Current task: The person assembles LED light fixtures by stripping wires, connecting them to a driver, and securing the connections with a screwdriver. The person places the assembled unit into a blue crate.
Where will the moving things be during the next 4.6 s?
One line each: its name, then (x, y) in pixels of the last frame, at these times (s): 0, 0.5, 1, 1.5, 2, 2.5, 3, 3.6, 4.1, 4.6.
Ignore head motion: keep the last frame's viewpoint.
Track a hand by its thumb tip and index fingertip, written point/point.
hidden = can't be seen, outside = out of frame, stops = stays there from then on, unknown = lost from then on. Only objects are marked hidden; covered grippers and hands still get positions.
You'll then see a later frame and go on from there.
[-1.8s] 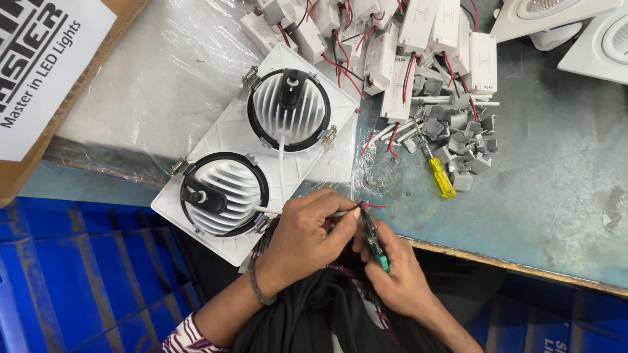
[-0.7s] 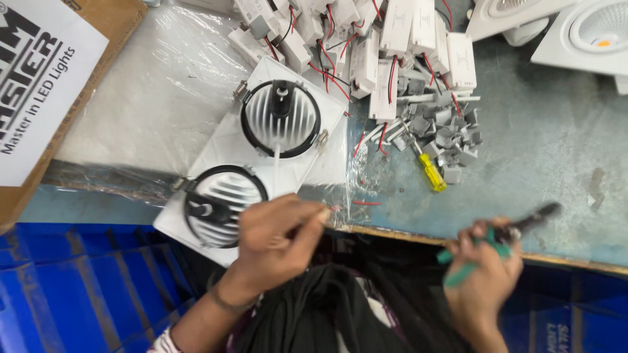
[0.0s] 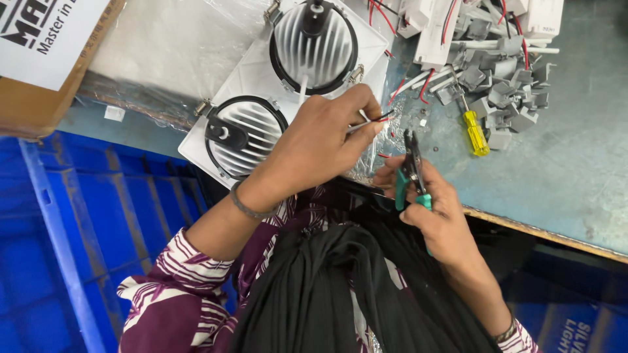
green-handled wire stripper: (412, 176) (402, 194) (395, 188) (396, 190) (398, 193) (397, 193) (612, 165) (593, 149) (618, 152) (618, 152)
white LED driver with red and black wires: (438, 32) (438, 32) (438, 32) (438, 32) (438, 32) (438, 32) (438, 32) (438, 32) (438, 32) (443, 20)
left hand: (381, 127)/(371, 116) (371, 147)/(374, 139) (372, 145)/(376, 136) (369, 159)/(375, 147) (370, 159)/(375, 151) (369, 160)/(374, 153) (372, 147)/(376, 135) (284, 193)/(308, 176) (396, 105)/(389, 95) (378, 132)/(383, 120)
right hand: (407, 215)/(389, 165) (397, 229)/(376, 180) (391, 224)/(372, 178) (391, 220)/(374, 176) (393, 222)/(383, 190) (390, 219)/(385, 191) (561, 195)/(606, 150) (568, 143)/(577, 154) (507, 90)/(517, 63) (426, 45)/outside

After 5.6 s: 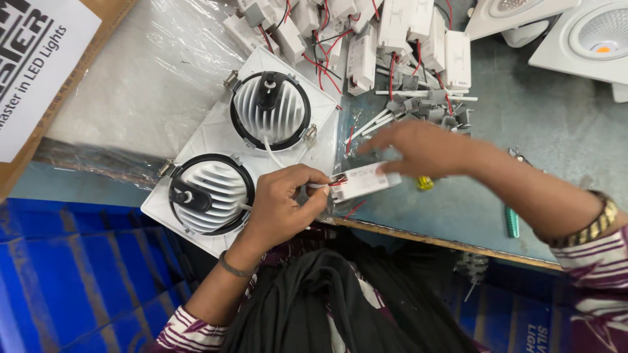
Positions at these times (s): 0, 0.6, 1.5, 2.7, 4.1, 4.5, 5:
yellow-handled screwdriver: (425, 180) (425, 180) (425, 180) (460, 178) (460, 199) (369, 188) (369, 185)
white LED driver with red and black wires: (365, 180) (350, 180) stops
left hand: (324, 189)/(324, 182) (325, 196)/(324, 190) (322, 172)/(321, 163) (323, 190)/(319, 183) stops
right hand: (378, 175)/(360, 148) (360, 200)/(342, 168) (358, 195)/(353, 172) (470, 191)/(479, 178) (435, 203)/(443, 183) (359, 202)/(350, 169) (363, 198)/(349, 168)

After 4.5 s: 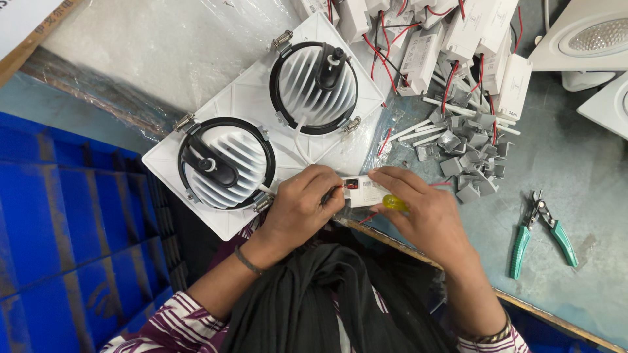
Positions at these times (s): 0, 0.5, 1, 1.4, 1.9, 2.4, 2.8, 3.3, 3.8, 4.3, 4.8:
yellow-handled screwdriver: (394, 203) (395, 200) (392, 198) (487, 228) (475, 219) (425, 190) (421, 188) (407, 192) (416, 187) (427, 163) (423, 160)
left hand: (340, 190)/(335, 183) (340, 190)/(336, 184) (342, 193)/(337, 187) (342, 191)/(337, 187) (344, 191)/(339, 187) (349, 192)/(343, 186) (349, 191)/(343, 187) (352, 193)/(343, 189) (350, 195)/(345, 188) (339, 194)/(344, 187) (340, 202)/(340, 195)
right hand: (373, 211)/(372, 174) (377, 208)/(372, 174) (381, 207)/(375, 168) (470, 228)/(517, 205) (449, 213)/(511, 204) (399, 191)/(459, 176) (396, 188)/(458, 174) (382, 190)/(429, 184) (387, 185)/(442, 176) (452, 141)/(467, 123) (436, 137)/(448, 120)

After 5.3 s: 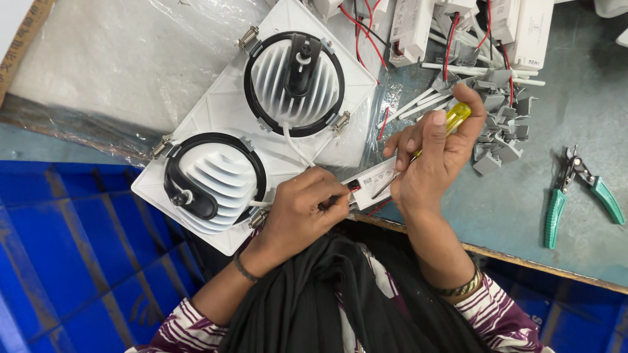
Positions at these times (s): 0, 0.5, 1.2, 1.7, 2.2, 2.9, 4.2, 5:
yellow-handled screwdriver: (434, 137) (433, 136) (430, 136) (436, 142) (495, 220) (441, 206) (435, 190) (421, 192)
left hand: (344, 197)/(344, 191) (347, 198)/(344, 192) (347, 197)/(344, 192) (348, 193)/(346, 182) (337, 193)/(337, 190) (340, 192)/(336, 191) (349, 197)/(351, 193) (325, 213)/(341, 194)
right hand: (443, 112)/(454, 93) (443, 112)/(454, 93) (440, 111)/(451, 92) (455, 119)/(462, 95) (492, 206)/(540, 216) (422, 203)/(467, 200) (417, 192)/(454, 190) (401, 206)/(399, 162)

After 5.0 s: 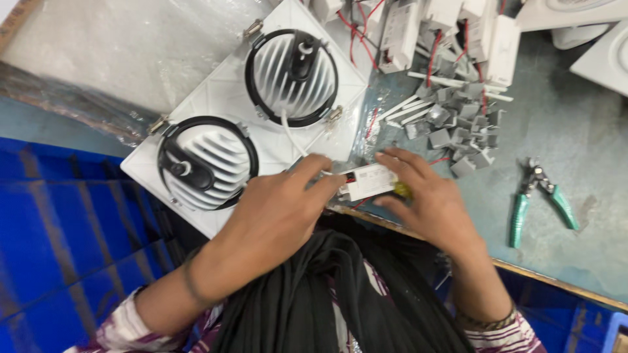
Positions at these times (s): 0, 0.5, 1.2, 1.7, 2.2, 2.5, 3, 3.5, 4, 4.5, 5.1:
yellow-handled screwdriver: (402, 190) (484, 59) (430, 169) (386, 184) (405, 56) (436, 45) (396, 196) (387, 193) (387, 194) (375, 188) (374, 189)
white LED driver with red and black wires: (369, 181) (417, 60) outside stops
white LED driver with red and black wires: (400, 37) (400, 37) (400, 37) (400, 37) (395, 42) (419, 15) (390, 165) (378, 165) (375, 166) (364, 163) (361, 165)
white twin LED light fixture: (247, 120) (247, 120) (247, 120) (247, 120) (249, 123) (220, 95) stops
left hand: (313, 201)/(329, 184) (307, 226)/(305, 220) (346, 194)/(349, 181) (344, 193)/(344, 184) (351, 195)/(349, 184) (354, 149)/(354, 140) (347, 145)/(349, 133) (345, 156)/(343, 134) (345, 155)/(344, 158) (338, 186)/(336, 177) (329, 167)/(325, 161)
right hand: (383, 203)/(384, 161) (444, 95)/(446, 65) (396, 177)/(390, 153) (360, 188)/(363, 181) (417, 60)/(386, 40) (429, 52)/(410, 9) (388, 189)/(376, 164) (376, 190)/(369, 162) (371, 194)/(365, 156) (356, 188)/(358, 148) (356, 189)/(356, 150)

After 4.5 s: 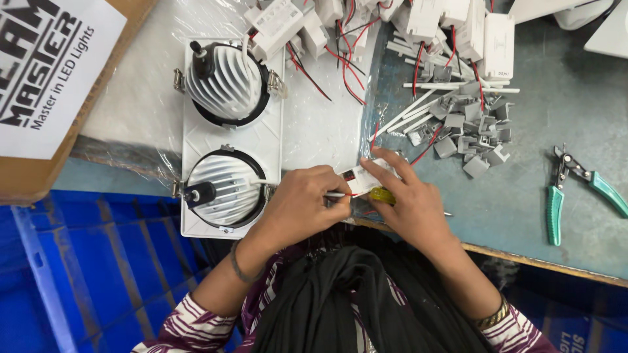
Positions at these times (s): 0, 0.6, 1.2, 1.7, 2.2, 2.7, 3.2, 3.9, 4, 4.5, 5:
yellow-handled screwdriver: (388, 198) (386, 199) (421, 189) (468, 194) (434, 178) (395, 171) (391, 172) (384, 174) (387, 175) (404, 148) (404, 136)
left hand: (346, 199)/(344, 191) (336, 183)/(331, 178) (332, 181)/(325, 180) (332, 180)/(325, 180) (335, 180)/(327, 179) (338, 180)/(334, 179) (338, 180)/(332, 179) (339, 180)/(336, 179) (340, 180)/(337, 178) (341, 182)/(341, 181) (342, 185)/(343, 181)
right hand: (370, 200)/(364, 161) (369, 201)/(362, 163) (403, 201)/(406, 158) (456, 198)/(494, 163) (423, 185)/(469, 150) (385, 179)/(413, 152) (384, 182)/(402, 160) (373, 176)/(385, 165) (373, 177)/(386, 165) (428, 115)/(424, 99) (407, 117)/(408, 102)

